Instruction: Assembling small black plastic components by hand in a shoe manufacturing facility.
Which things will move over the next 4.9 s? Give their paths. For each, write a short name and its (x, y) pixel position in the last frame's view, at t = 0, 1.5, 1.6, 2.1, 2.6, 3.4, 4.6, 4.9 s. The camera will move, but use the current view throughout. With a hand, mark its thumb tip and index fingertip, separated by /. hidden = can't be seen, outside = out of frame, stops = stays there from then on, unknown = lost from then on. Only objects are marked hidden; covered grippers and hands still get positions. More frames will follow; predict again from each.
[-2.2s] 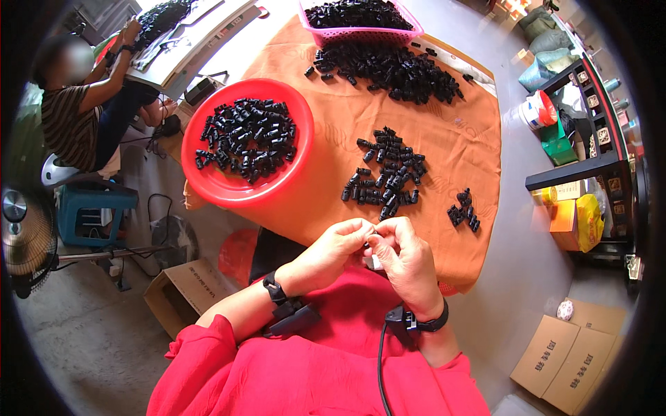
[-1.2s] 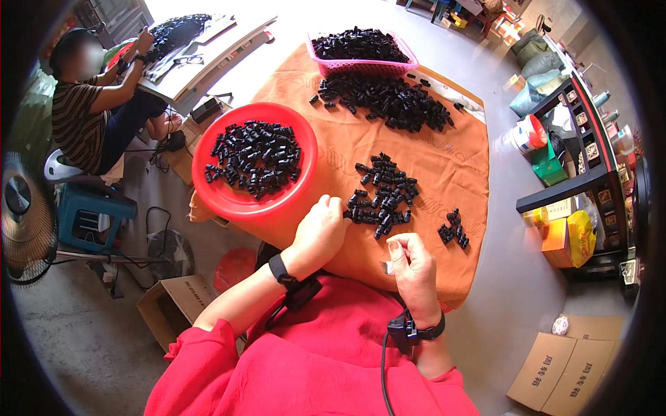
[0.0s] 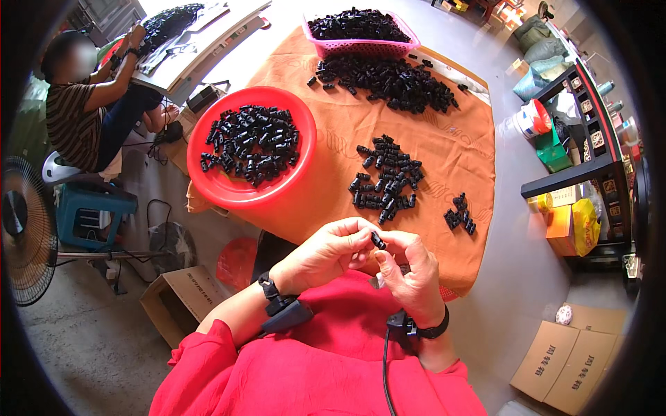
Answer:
small metal blade: (379, 280) (384, 260) (381, 259) (380, 255) (378, 253) (378, 258) stops
left hand: (366, 232)/(375, 233) (374, 234)/(383, 245) stops
right hand: (378, 256)/(384, 235) (395, 236)/(398, 215) (395, 235)/(399, 213) (396, 234)/(399, 214) (395, 233)/(398, 214) (393, 238)/(394, 222) stops

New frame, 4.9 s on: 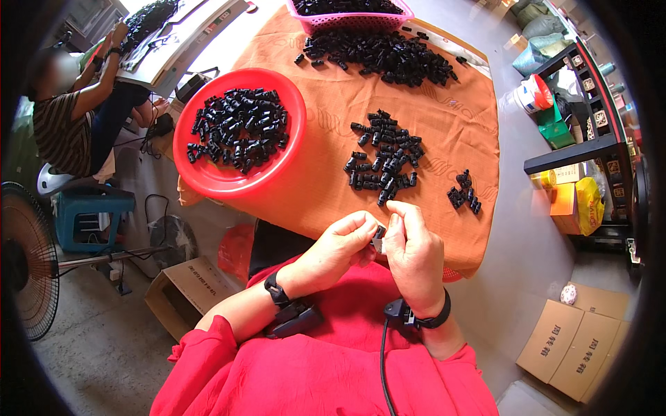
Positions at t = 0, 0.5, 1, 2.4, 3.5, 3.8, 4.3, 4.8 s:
small metal blade: (379, 245) (379, 245) (379, 246) (376, 259) (395, 239) (394, 239) (389, 250) (394, 261)
small black plastic component: hidden hidden hidden hidden (355, 179) (352, 182) (379, 218) (381, 229)
left hand: (372, 222)/(379, 233) (374, 222)/(379, 234) (374, 225)/(380, 232) (367, 221)/(371, 234) (356, 191)/(353, 174) (353, 194)/(351, 176) (375, 206)/(377, 223) (372, 222)/(375, 232)
right hand: (393, 220)/(394, 208) (393, 220)/(394, 209) (392, 222)/(392, 211) (375, 229)/(376, 227) (399, 212)/(396, 213) (397, 213)/(394, 212) (391, 220)/(387, 210) (388, 229)/(383, 215)

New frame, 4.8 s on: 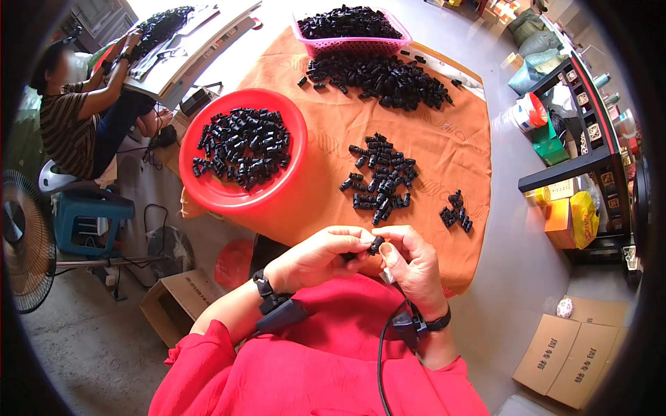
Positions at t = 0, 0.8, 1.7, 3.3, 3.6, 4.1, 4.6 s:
right hand: (382, 246)/(377, 232) (383, 248)/(374, 234) (385, 245)/(380, 234) (370, 259)/(374, 236) (376, 248)/(375, 243) (380, 242)/(376, 241) (387, 235)/(383, 231)

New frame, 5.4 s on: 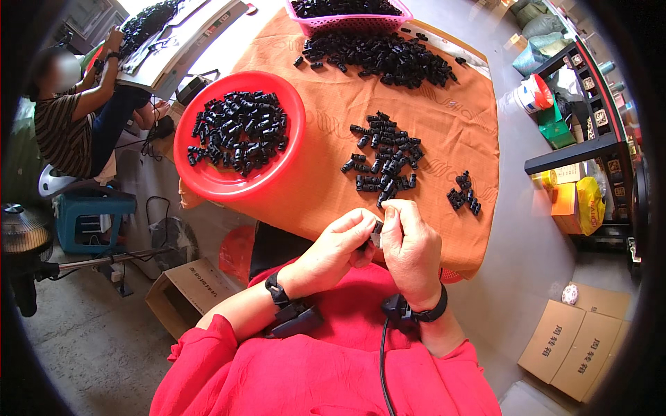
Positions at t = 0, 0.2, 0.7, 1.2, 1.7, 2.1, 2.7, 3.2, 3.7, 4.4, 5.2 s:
small metal blade: (377, 239) (376, 239) (376, 238) (408, 217) (376, 242) (375, 240) (410, 220) (376, 243) (376, 241) (382, 261) (387, 266)
small black plastic component: (378, 227) (377, 227) (376, 225) (375, 231) (374, 228) (375, 229) (374, 235) (374, 230) (373, 232) (372, 234) (369, 242)
right hand: (390, 211)/(390, 208) (389, 211)/(390, 208) (391, 215)/(391, 208) (415, 201)/(414, 193) (389, 214)/(389, 213) (390, 215)/(389, 214) (423, 200)/(419, 195) (390, 216)/(390, 215) (390, 216)/(390, 214) (375, 234)/(383, 227) (383, 236)/(379, 233)

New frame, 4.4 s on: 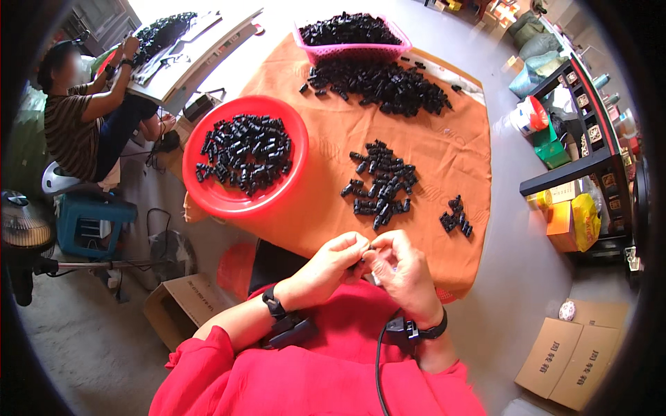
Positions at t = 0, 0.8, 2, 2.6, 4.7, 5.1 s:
small metal blade: (376, 279) (380, 283) (392, 266) (433, 228) (438, 206) (422, 223)
cluster of black plastic components: (381, 184) (381, 184) (381, 184) (385, 186) (374, 199) (372, 194)
left hand: (365, 243)/(366, 253) (366, 245)/(371, 260) (263, 149)/(259, 134) (384, 153)/(378, 131) (350, 202)/(350, 190) (367, 253)/(381, 243)
right hand: (370, 253)/(377, 247) (377, 255)/(374, 252) (390, 240)/(387, 240) (414, 214)/(410, 206) (427, 197)/(423, 189) (413, 217)/(408, 209)

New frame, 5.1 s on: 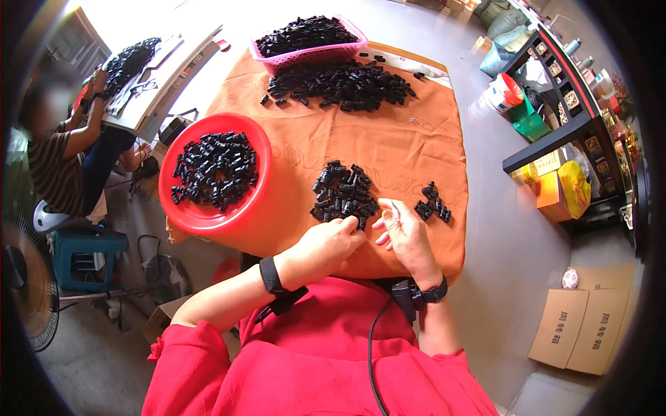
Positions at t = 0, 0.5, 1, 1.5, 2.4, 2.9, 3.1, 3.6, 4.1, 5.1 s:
small metal blade: (396, 216) (399, 216) (388, 220) (387, 234) (379, 239) (381, 238) (380, 239) (381, 239) (382, 241) (381, 245)
small black plastic component: hidden hidden (348, 246) (355, 229) (357, 234) (358, 235) (358, 235) (358, 235) (356, 239) (352, 243)
left hand: (346, 253)/(359, 241) (343, 239)/(339, 232) (347, 235)/(348, 237) (346, 226)/(354, 228) (348, 230)/(355, 239) (351, 231)/(357, 235) (351, 235)/(356, 236) (351, 240)/(355, 235) (351, 246)/(353, 235) (346, 240)/(359, 243)
right hand: (387, 211)/(381, 204) (386, 209)/(380, 207) (377, 214)/(371, 208) (367, 235)/(371, 218) (364, 234)/(364, 232) (364, 234)/(364, 228) (364, 237)/(365, 229) (364, 235)/(363, 228) (363, 240)/(363, 236) (362, 244)/(357, 233)

